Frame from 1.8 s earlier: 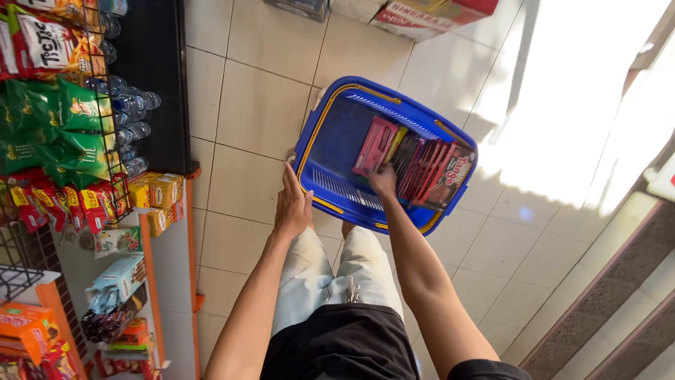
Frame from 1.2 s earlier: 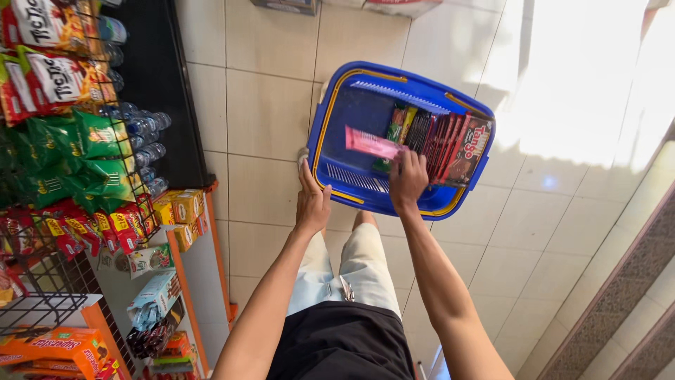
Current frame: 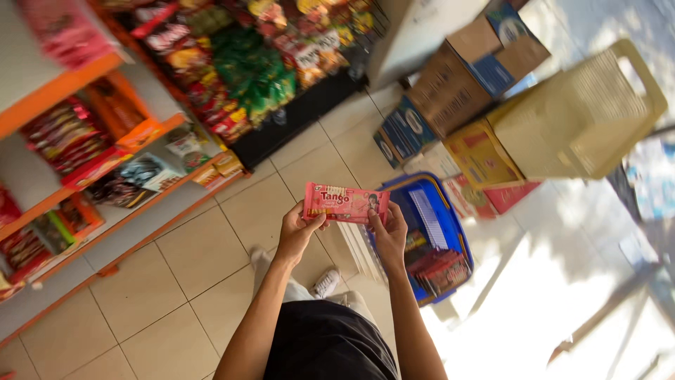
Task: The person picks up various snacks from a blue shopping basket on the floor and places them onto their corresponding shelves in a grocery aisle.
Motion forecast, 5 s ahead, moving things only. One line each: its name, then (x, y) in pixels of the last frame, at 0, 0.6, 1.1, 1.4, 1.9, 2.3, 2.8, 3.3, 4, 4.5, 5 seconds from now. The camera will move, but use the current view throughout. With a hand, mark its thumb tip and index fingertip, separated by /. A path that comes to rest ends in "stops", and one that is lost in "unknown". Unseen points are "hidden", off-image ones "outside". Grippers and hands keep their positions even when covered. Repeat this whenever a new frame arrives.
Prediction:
pink Tango wafer pack: (346, 204) (187, 187) (85, 117) (31, 16) (28, 7) (51, 18) (43, 14) (54, 12) stops
green Milo snack pack: (415, 253) (415, 253) (415, 253) (415, 253) (415, 253) (415, 253) (415, 253) (415, 253) (415, 253) (415, 253) (398, 245)
left hand: (327, 215)/(322, 205) (178, 211)/(154, 187) (95, 159)/(54, 128) (38, 63)/(4, 27) outside (20, 47)/(26, 29) (31, 46)/(29, 33) (23, 119)/(29, 88) (252, 190)/(279, 181) (390, 228)/(391, 211) (384, 241)/(382, 212)
right hand: (370, 210)/(377, 200) (209, 208)/(205, 186) (113, 143)/(117, 114) (63, 47)/(66, 20) (63, 21)/outside (76, 22)/(78, 10) (60, 15)/(69, 1) (115, 101)/(116, 67) (315, 224)/(333, 201) (453, 236)/(458, 230) (392, 243)/(395, 251)

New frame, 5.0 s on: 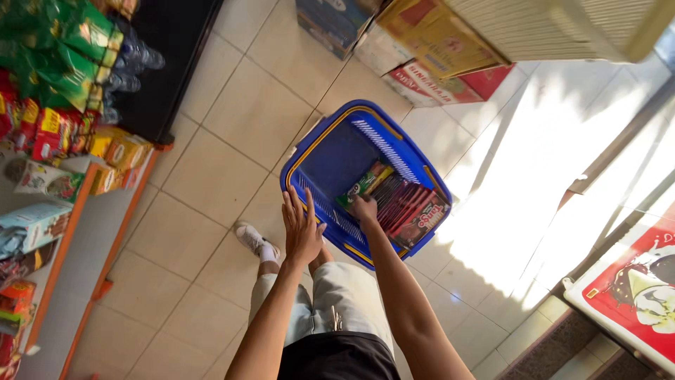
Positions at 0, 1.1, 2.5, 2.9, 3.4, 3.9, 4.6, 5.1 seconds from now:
green Milo snack pack: (361, 186) (357, 209) outside outside outside outside outside outside
left hand: (325, 223)/(307, 189) (324, 235)/(321, 235) outside outside outside outside outside outside
right hand: (350, 191)/(360, 193) (332, 224)/(342, 206) outside outside outside outside outside outside

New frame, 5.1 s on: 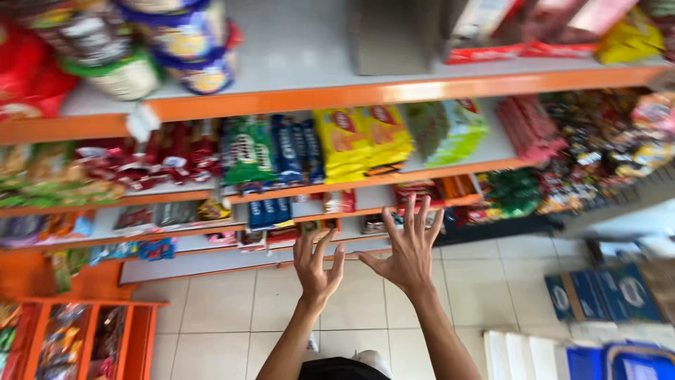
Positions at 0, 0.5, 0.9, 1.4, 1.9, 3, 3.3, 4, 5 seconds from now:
yellow wafer stick pack: hidden hidden outside outside outside outside outside (650, 370) (581, 255)
left hand: (340, 244)/(338, 232) (495, 318)/(515, 275) (583, 317)/(581, 309) outside outside outside outside outside (638, 353)/(633, 310)
right hand: (356, 253)/(384, 210) (510, 349)/(570, 321) outside outside outside outside outside outside (620, 330)/(619, 301)

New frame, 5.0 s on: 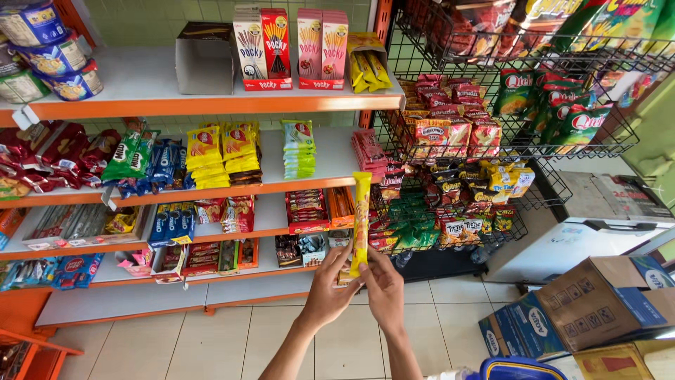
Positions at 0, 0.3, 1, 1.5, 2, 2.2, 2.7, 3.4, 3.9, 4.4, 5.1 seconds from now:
yellow wafer stick pack: (361, 222) (364, 161) (378, 66) (379, 55) (383, 59) stops
left hand: (365, 278)/(353, 240) (364, 219)/(358, 186) (385, 96)/(379, 81) (373, 80)/(378, 70) (372, 86)/(373, 71) (374, 120)/(372, 103) (380, 232)/(377, 210) (454, 316)/(462, 328) outside outside outside
right hand: (362, 266)/(365, 244) (367, 208)/(371, 191) (387, 85)/(386, 82) (387, 73)/(385, 65) (396, 76)/(393, 67) (393, 113)/(398, 94) (401, 233)/(431, 213) outside outside outside outside

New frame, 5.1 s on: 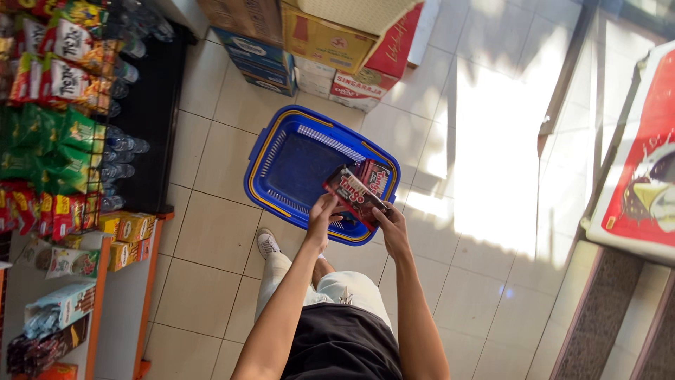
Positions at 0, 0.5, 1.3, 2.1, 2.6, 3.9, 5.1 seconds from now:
dark chocolate Tango wafer pack: (356, 195) (281, 216) outside outside outside outside outside
left hand: (337, 195)/(339, 194) (248, 233)/(247, 234) outside outside outside outside outside
right hand: (369, 207)/(368, 199) (305, 209)/(299, 202) outside outside outside outside outside

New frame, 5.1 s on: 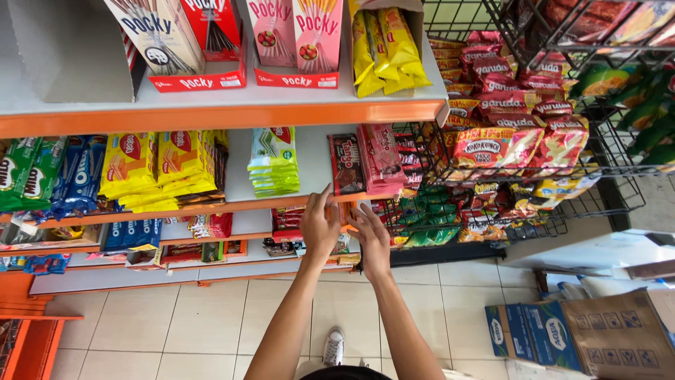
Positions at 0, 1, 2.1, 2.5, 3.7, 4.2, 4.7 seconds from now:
dark chocolate Tango wafer pack: outside outside outside outside outside (388, 369) (371, 302)
left hand: (331, 202)/(330, 184) outside outside outside outside outside/(373, 379) (363, 344)/(359, 316)
right hand: (360, 220)/(360, 204) outside outside outside outside outside (386, 341)/(382, 328)

